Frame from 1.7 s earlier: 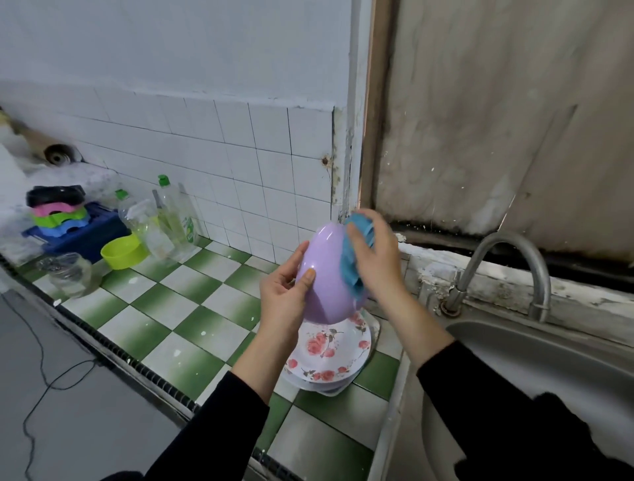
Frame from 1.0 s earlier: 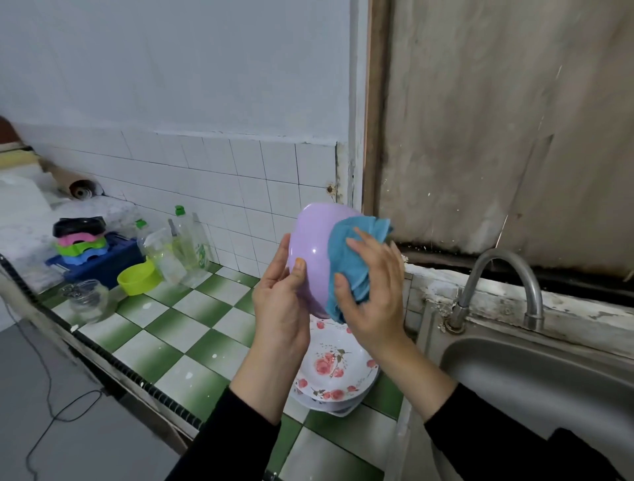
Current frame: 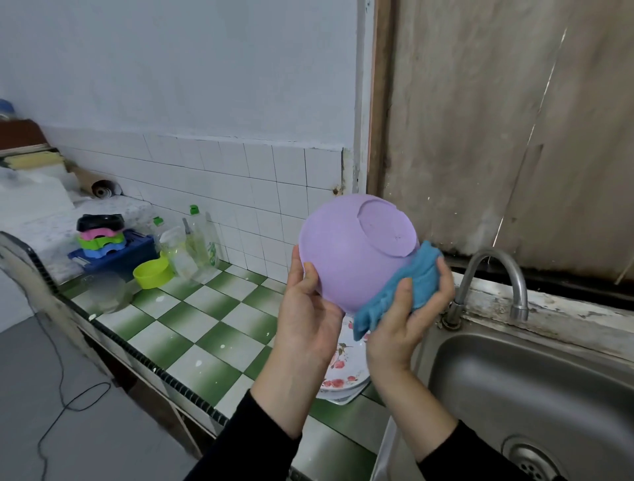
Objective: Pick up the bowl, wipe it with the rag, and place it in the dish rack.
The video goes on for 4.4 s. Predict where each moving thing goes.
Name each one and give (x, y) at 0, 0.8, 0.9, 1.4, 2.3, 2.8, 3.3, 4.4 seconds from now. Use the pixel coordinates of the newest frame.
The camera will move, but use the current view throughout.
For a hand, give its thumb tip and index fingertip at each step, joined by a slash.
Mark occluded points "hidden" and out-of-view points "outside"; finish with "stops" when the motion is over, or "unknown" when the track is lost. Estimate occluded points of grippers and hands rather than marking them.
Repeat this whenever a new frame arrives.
purple plastic bowl: (357, 250) (340, 267) (345, 266) (335, 280) (344, 259) (329, 286) (328, 312) (336, 334)
blue rag: (404, 288) (380, 237) (384, 235) (349, 244) (401, 257) (371, 268) (335, 343) (346, 342)
left hand: (317, 259)/(306, 234) (317, 273)/(316, 242) (321, 274)/(318, 245) (313, 272)/(309, 248) (292, 268)/(295, 247) (299, 256)/(304, 266) (300, 289)/(308, 275) (310, 301)/(316, 292)
right hand: (410, 274)/(427, 254) (372, 212)/(366, 195) (380, 206)/(375, 191) (347, 237)/(344, 217) (395, 229)/(389, 236) (355, 238)/(353, 244) (329, 351)/(307, 339) (336, 339)/(326, 318)

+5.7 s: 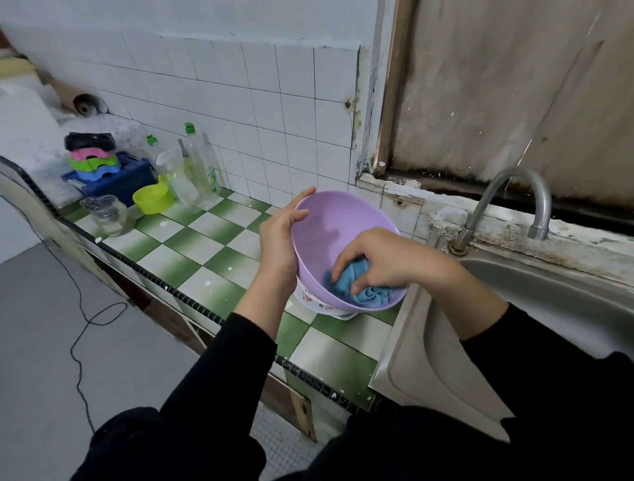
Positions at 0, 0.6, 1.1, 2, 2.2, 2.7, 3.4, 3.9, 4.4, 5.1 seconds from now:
purple plastic bowl: (342, 248) (339, 252) (342, 255) (330, 253) (346, 254) (343, 251) (318, 275) (318, 264) (326, 261) (322, 229)
blue rag: (359, 283) (348, 258) (336, 248) (332, 297) (300, 245) (304, 256) (345, 262) (355, 282) (293, 265) (371, 183)
left hand: (311, 219)/(317, 196) (307, 225)/(318, 198) (313, 221)/(322, 188) (283, 216)/(294, 195) (292, 213)/(302, 192) (285, 205)/(295, 191) (275, 217)/(299, 216) (274, 213)/(291, 208) (276, 216)/(282, 207) (270, 211)/(288, 216)
right hand: (352, 288)/(331, 277) (333, 250)/(321, 229) (330, 243)/(312, 226) (314, 298)/(287, 283) (298, 234)/(301, 207) (298, 253)/(289, 226) (331, 254)/(300, 241) (336, 283)/(307, 273) (290, 266)/(271, 245) (358, 211)/(342, 171)

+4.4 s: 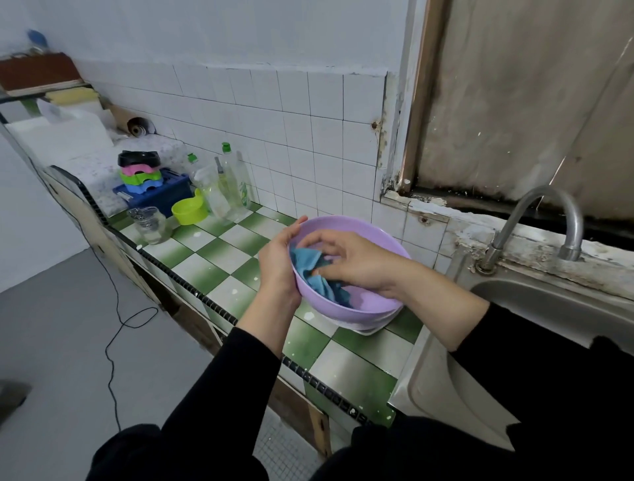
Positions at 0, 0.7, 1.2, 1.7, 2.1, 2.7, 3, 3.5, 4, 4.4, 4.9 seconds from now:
purple plastic bowl: (349, 273) (346, 242) (369, 232) (445, 253) outside hidden hidden hidden hidden hidden hidden
blue rag: (317, 275) (393, 199) (430, 197) (541, 253) outside hidden hidden hidden hidden hidden hidden
left hand: (303, 228)/(309, 221) (298, 224)/(314, 229) (337, 231)/(330, 207) (431, 264)/(421, 200) outside unknown
right hand: (314, 276)/(298, 255) (380, 225)/(366, 188) (396, 216)/(396, 175) (468, 308)/(522, 204) outside unknown

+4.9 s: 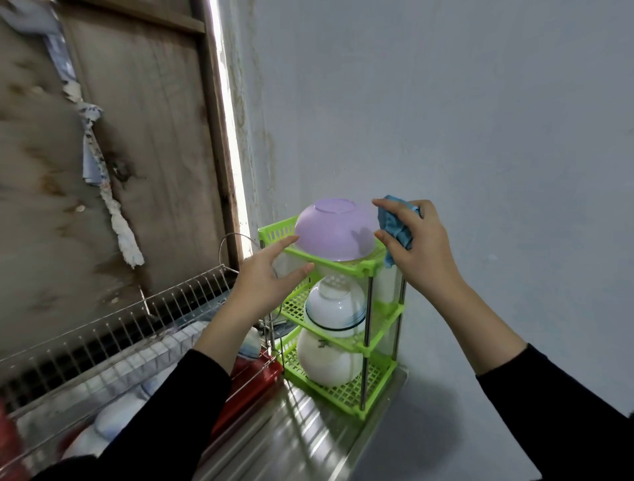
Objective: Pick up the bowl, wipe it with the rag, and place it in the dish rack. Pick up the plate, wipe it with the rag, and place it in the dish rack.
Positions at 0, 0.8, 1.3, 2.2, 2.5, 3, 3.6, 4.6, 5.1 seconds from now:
blue rag: (396, 224) outside hidden hidden hidden hidden hidden hidden hidden
left hand: (309, 269)/(296, 236) outside unknown
right hand: (378, 235)/(375, 203) outside unknown

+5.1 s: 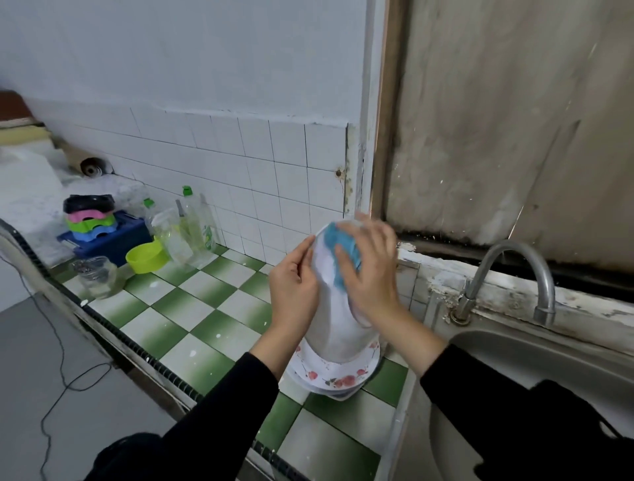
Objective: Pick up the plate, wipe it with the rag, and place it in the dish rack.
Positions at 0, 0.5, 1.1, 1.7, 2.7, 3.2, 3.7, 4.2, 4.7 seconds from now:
blue rag: (343, 250) (351, 221) (376, 284) (334, 317) (398, 269) (451, 235) (378, 284) (305, 333) (297, 363)
white plate with red roses: (342, 296) (342, 291) (312, 266) (343, 290) (333, 289) (350, 274) (324, 299) (317, 327) (309, 343)
left hand: (307, 255)/(312, 237) (280, 245)/(282, 224) (230, 234)/(224, 210) (259, 248)/(262, 233) (257, 237)/(261, 218) (257, 249)/(266, 242) (248, 259)/(240, 236) (234, 267)/(251, 238) (226, 296)/(237, 265)
right hand: (340, 242)/(339, 226) (338, 227)/(336, 208) (377, 253)/(374, 233) (332, 327)/(321, 303) (401, 257)/(399, 231) (473, 209)/(470, 232) (377, 260)/(373, 254) (309, 353)/(284, 315) (291, 370)/(284, 322)

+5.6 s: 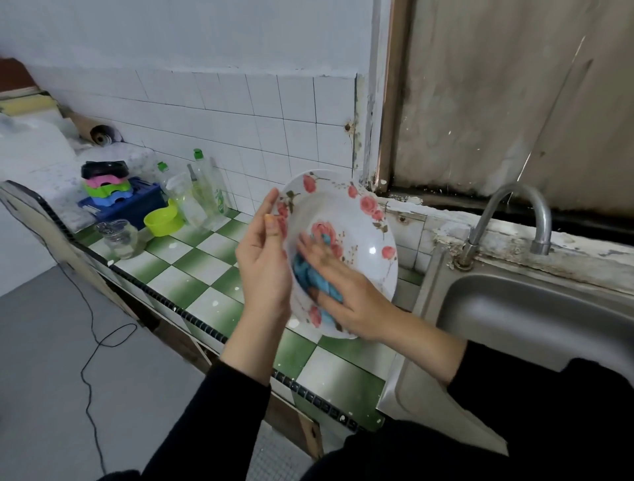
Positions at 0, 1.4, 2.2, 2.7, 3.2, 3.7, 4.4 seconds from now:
blue rag: (315, 278) (296, 228) (307, 286) (525, 341) outside hidden hidden
white plate with red roses: (335, 252) (338, 270) (327, 285) (439, 342) outside outside hidden
left hand: (275, 216)/(278, 191) (278, 228)/(281, 204) (261, 232)/(270, 210) (373, 286)/(384, 260) outside outside outside
right hand: (308, 286)/(302, 240) (291, 240)/(302, 197) (289, 301)/(292, 255) (528, 338)/(536, 296) outside unknown

